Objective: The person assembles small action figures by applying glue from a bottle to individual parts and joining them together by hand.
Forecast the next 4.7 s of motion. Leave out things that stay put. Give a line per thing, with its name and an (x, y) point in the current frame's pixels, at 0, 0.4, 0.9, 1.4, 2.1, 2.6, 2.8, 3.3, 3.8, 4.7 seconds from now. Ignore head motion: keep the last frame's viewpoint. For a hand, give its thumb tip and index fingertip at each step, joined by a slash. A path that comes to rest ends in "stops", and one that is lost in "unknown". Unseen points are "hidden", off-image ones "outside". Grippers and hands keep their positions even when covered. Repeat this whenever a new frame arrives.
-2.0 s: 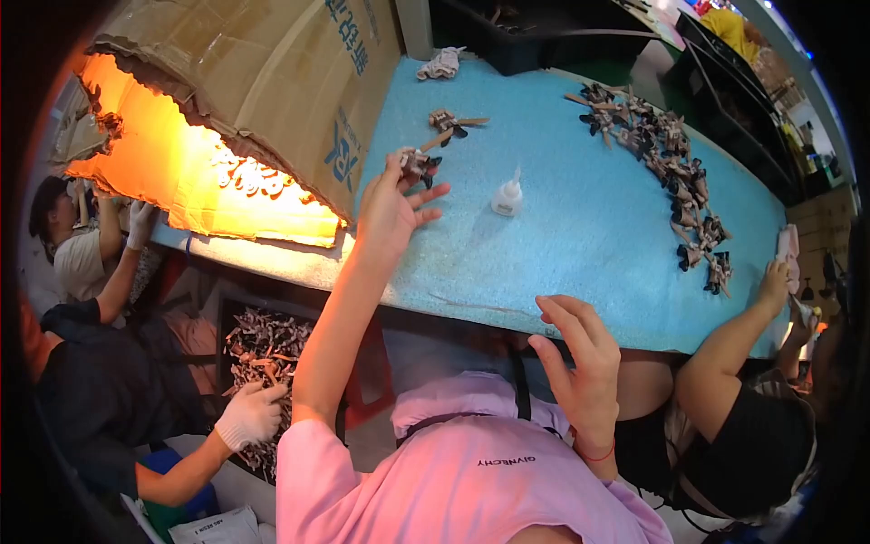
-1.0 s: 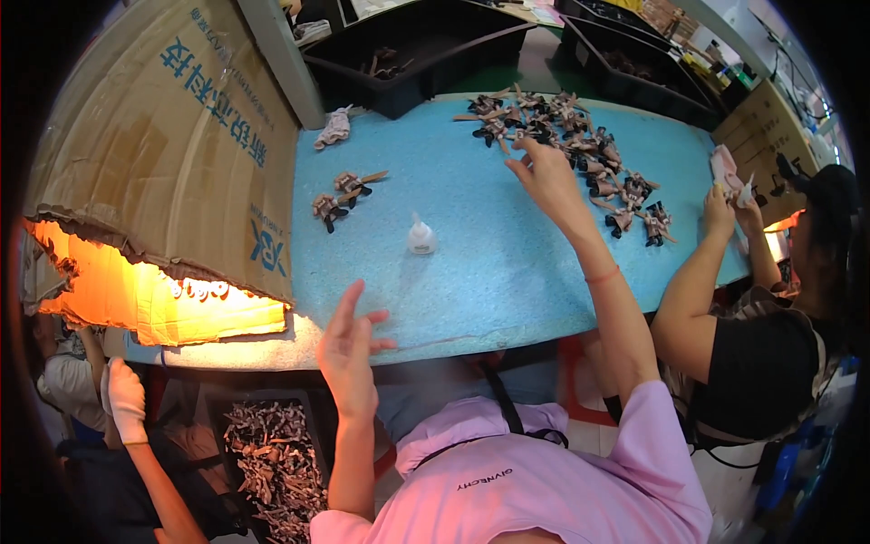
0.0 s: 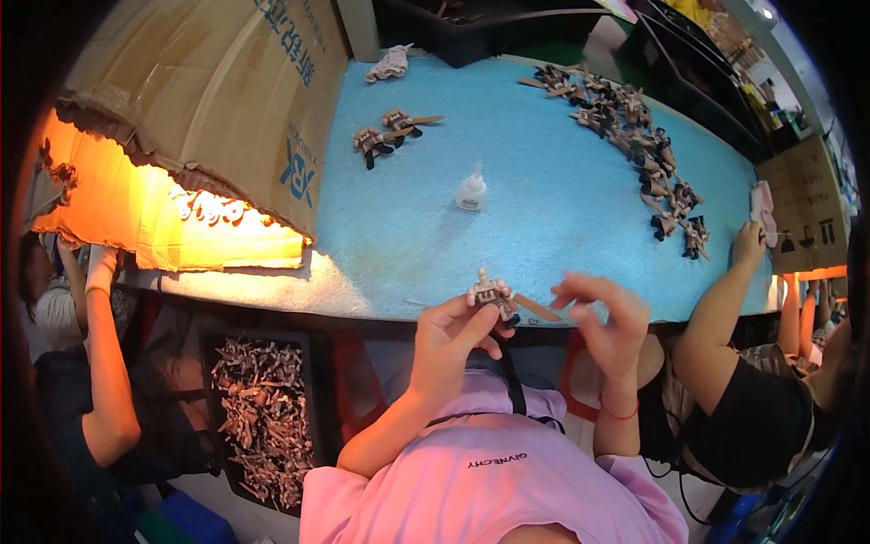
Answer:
small action figure with sword: (491, 298) (439, 314) (396, 307) (394, 317) (392, 318) (394, 320) (395, 320) (391, 326) (391, 335) (387, 340)
white glue bottle: (472, 192) (471, 190) (540, 308) (522, 382) (520, 387) (522, 392) (521, 392) (541, 386) (530, 387) (531, 397)
left hand: (489, 311)/(502, 291) (446, 328)/(450, 302) (413, 313)/(394, 288) (404, 325)/(388, 298) (405, 324)/(385, 296) (407, 325)/(388, 298) (408, 325)/(390, 298) (407, 326)/(392, 300) (401, 330)/(395, 304) (410, 335)/(395, 310)
right hand: (564, 308)/(558, 292) (470, 210)/(482, 175) (534, 327)/(547, 301) (503, 401)/(535, 362) (500, 411)/(539, 366) (507, 414)/(539, 372) (505, 416)/(539, 369) (517, 413)/(555, 368) (513, 411)/(545, 367) (511, 422)/(552, 375)

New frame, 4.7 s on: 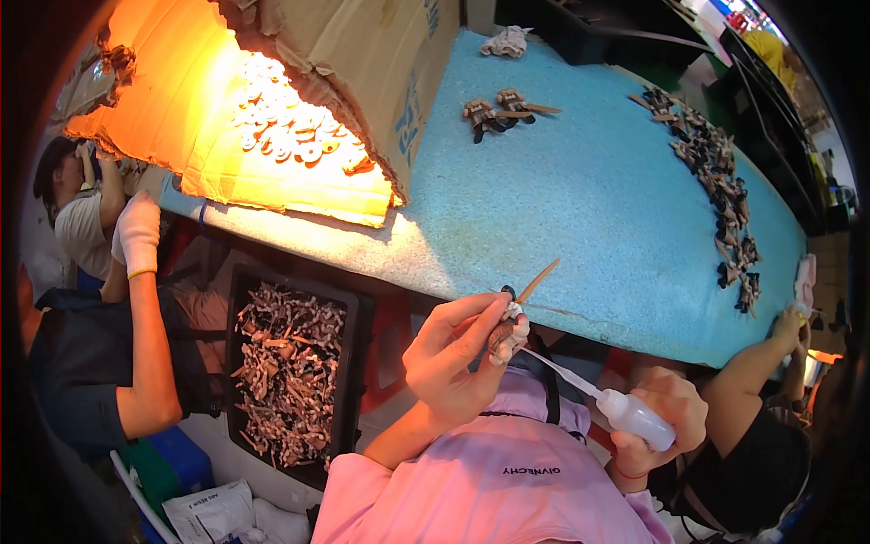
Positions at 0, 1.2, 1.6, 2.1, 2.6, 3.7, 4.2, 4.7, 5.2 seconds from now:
small action figure with sword: (507, 336) (509, 327) (508, 328) (507, 326) (510, 326) (510, 318) (511, 318) (495, 312) (459, 321)
white glue bottle: (635, 419) (621, 419) (613, 421) (616, 417) (623, 411) (621, 392) (622, 391) (691, 318) (610, 166)
left hand: (505, 329)/(504, 301) (521, 340)/(510, 301) (517, 342)/(507, 300) (519, 343)/(507, 300) (521, 342)/(510, 300) (523, 339)/(517, 307) (520, 337)/(517, 310) (502, 327)/(504, 302) (470, 337)/(473, 312)
right hand: (592, 437)/(636, 399) (586, 438)/(628, 402) (573, 437)/(617, 403) (576, 431)/(621, 396) (582, 433)/(626, 395) (587, 407)/(621, 376) (587, 403)/(622, 376) (686, 334)/(676, 310) (594, 183)/(603, 162)

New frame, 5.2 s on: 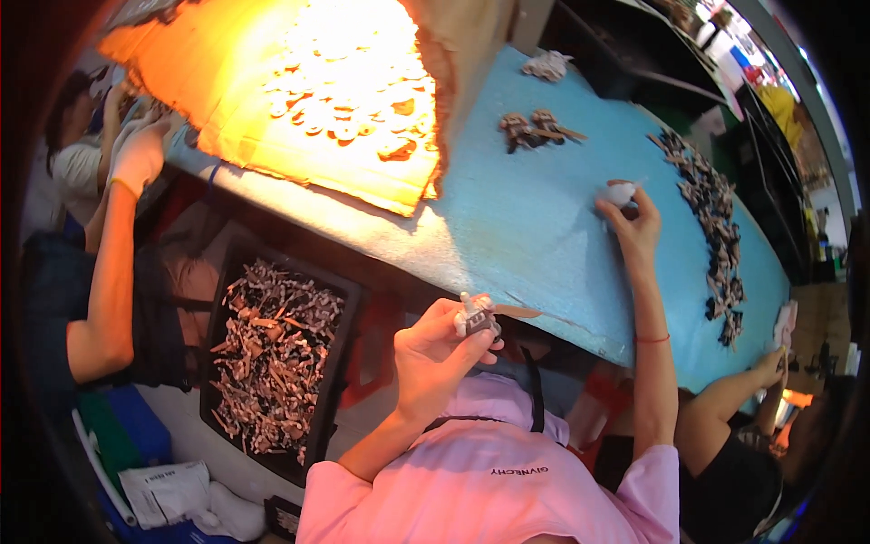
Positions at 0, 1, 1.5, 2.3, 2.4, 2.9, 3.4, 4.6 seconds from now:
small action figure with sword: (476, 318) (357, 353) (351, 378) (446, 371) (481, 360) (546, 343) (536, 333) (550, 342)
small beige collar piece: hidden hidden hidden (561, 311) (591, 327) (591, 354) (557, 341) (559, 354)
left hand: (485, 335)/(490, 311) (367, 364)/(364, 341) (359, 389)/(354, 360) (456, 382)/(454, 351) (487, 372)/(485, 340) (527, 345)/(549, 322) (514, 336)/(534, 310) (527, 361)/(551, 324)
right hand: (602, 208)/(612, 190) (387, 150)/(385, 144) (392, 107)/(390, 103) (557, 314)/(555, 300) (584, 331)/(585, 320) (596, 352)/(590, 338) (567, 338)/(564, 323) (566, 355)/(572, 350)

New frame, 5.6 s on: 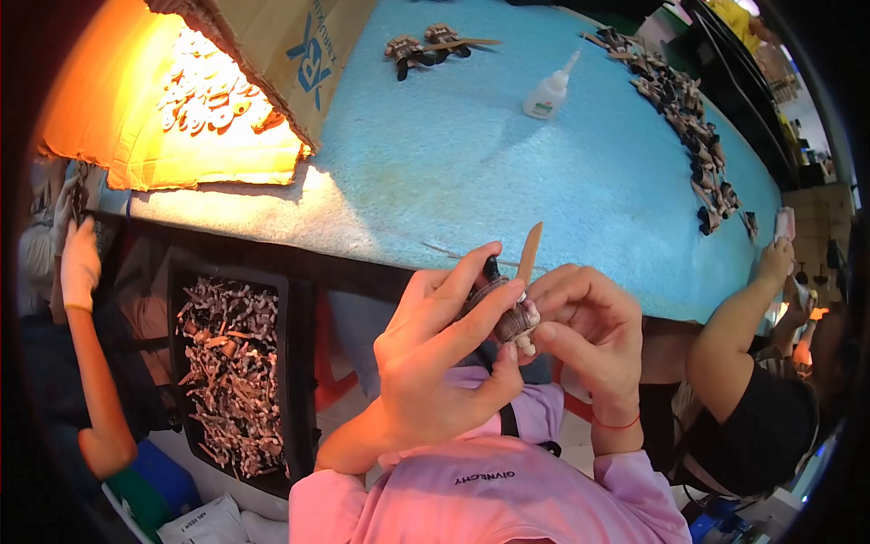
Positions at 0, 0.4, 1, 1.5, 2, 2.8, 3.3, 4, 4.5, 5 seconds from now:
small action figure with sword: (513, 316) (525, 345) (509, 361) (511, 313) (510, 307) (506, 299) (510, 315) (507, 320) (511, 334) (528, 330)
small beige collar piece: (525, 336) (536, 364) (520, 386) (520, 335) (515, 324) (481, 301) (486, 316) (501, 334) (510, 351) (527, 349)
left hand: (495, 348)/(517, 285) (498, 370)/(537, 317) (483, 386)/(526, 341) (483, 348)/(511, 275) (491, 341)/(512, 269) (454, 287)/(523, 272) (435, 307)/(521, 293) (526, 352)/(517, 271) (518, 363)/(522, 285) (529, 347)/(531, 281)
right hand: (536, 332)/(537, 303) (543, 365)/(547, 298) (524, 383)/(525, 285) (541, 342)/(541, 238) (530, 316)/(521, 237) (516, 324)/(545, 242) (511, 341)/(540, 251) (544, 355)/(579, 229) (531, 355)/(538, 249) (543, 346)/(540, 247)

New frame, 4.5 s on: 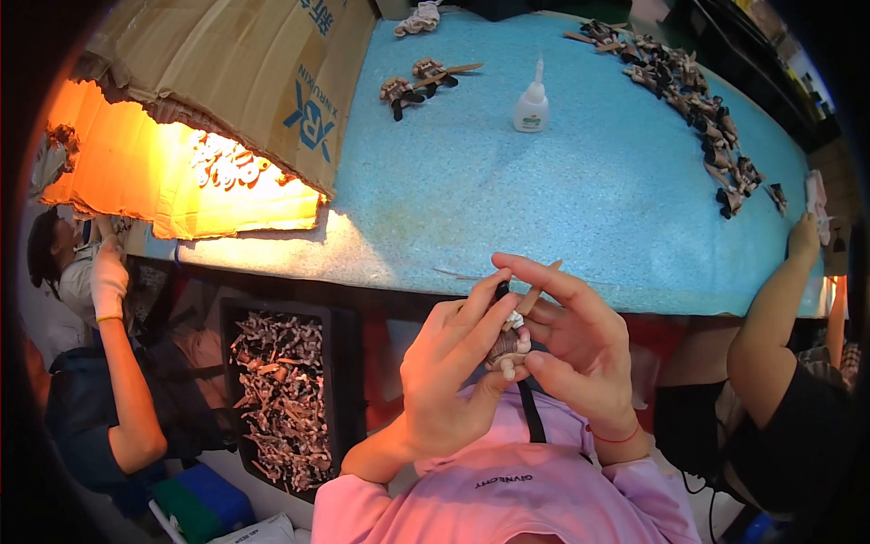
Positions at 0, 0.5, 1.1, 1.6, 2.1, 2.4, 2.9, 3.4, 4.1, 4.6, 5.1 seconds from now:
small action figure with sword: (507, 343) (521, 338) (562, 321) (574, 312) (584, 305) (587, 305) (598, 299) (593, 305) (653, 368) (641, 415) (625, 463)
small beige collar piece: (507, 359) (521, 356) (564, 340) (574, 333) (585, 322) (592, 319) (601, 313) (592, 325) (658, 381) (645, 426) (627, 471)
left hand: (522, 371)/(513, 296) (527, 355)/(518, 291) (567, 338)/(568, 270) (560, 336)/(583, 266) (566, 327)/(590, 252) (571, 323)/(585, 249) (578, 322)/(595, 249) (578, 333)/(602, 259) (634, 388)/(652, 330) (603, 506)/(614, 464) (596, 517)/(608, 490)
right hand: (529, 362)/(523, 261) (541, 353)/(520, 258) (582, 330)/(577, 214) (588, 330)/(579, 228) (603, 320)/(605, 203) (600, 312)/(602, 194) (613, 305)/(613, 188) (601, 323)/(636, 194) (675, 380)/(721, 259) unknown

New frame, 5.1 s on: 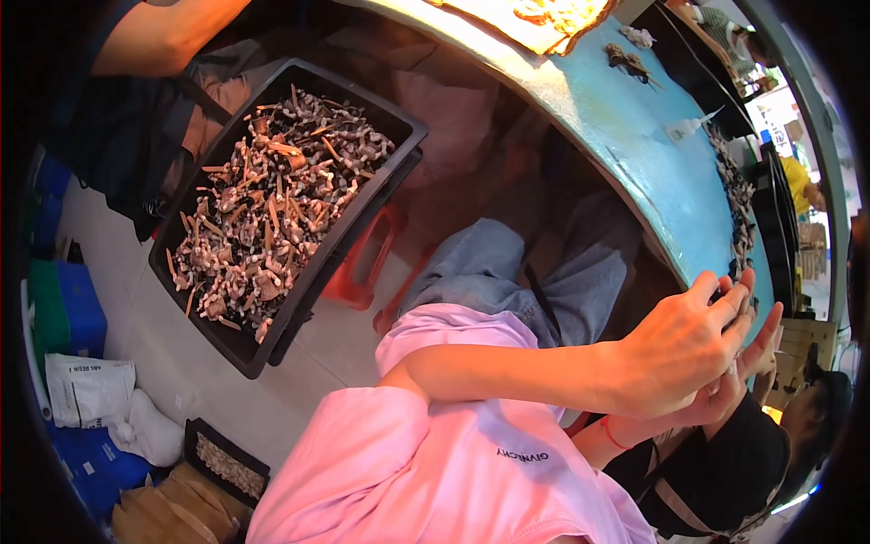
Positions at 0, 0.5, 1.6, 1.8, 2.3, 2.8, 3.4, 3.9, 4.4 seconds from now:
small action figure with sword: (731, 323) (729, 349) (676, 210) (672, 190) (675, 169) (675, 185) (678, 195) (684, 205) (683, 204)
small beige collar piece: (732, 331) (729, 356) (673, 220) (669, 197) (663, 161) (660, 166) (664, 178) (669, 187) (672, 195)
left hand: (721, 363)/(741, 321) (707, 349)/(750, 305) (655, 236)/(688, 187) (656, 218)/(681, 169) (669, 151)/(675, 170) (628, 148)/(660, 165) (635, 153)/(666, 186) (679, 160)/(684, 214) (700, 171)/(699, 202)
right hand: (739, 357)/(774, 304) (734, 353)/(772, 294) (680, 229)/(714, 178) (676, 209)/(714, 163) (690, 207)/(726, 178) (688, 211)/(705, 180) (682, 213)/(703, 189) (679, 227)/(700, 209) (666, 232)/(686, 217)

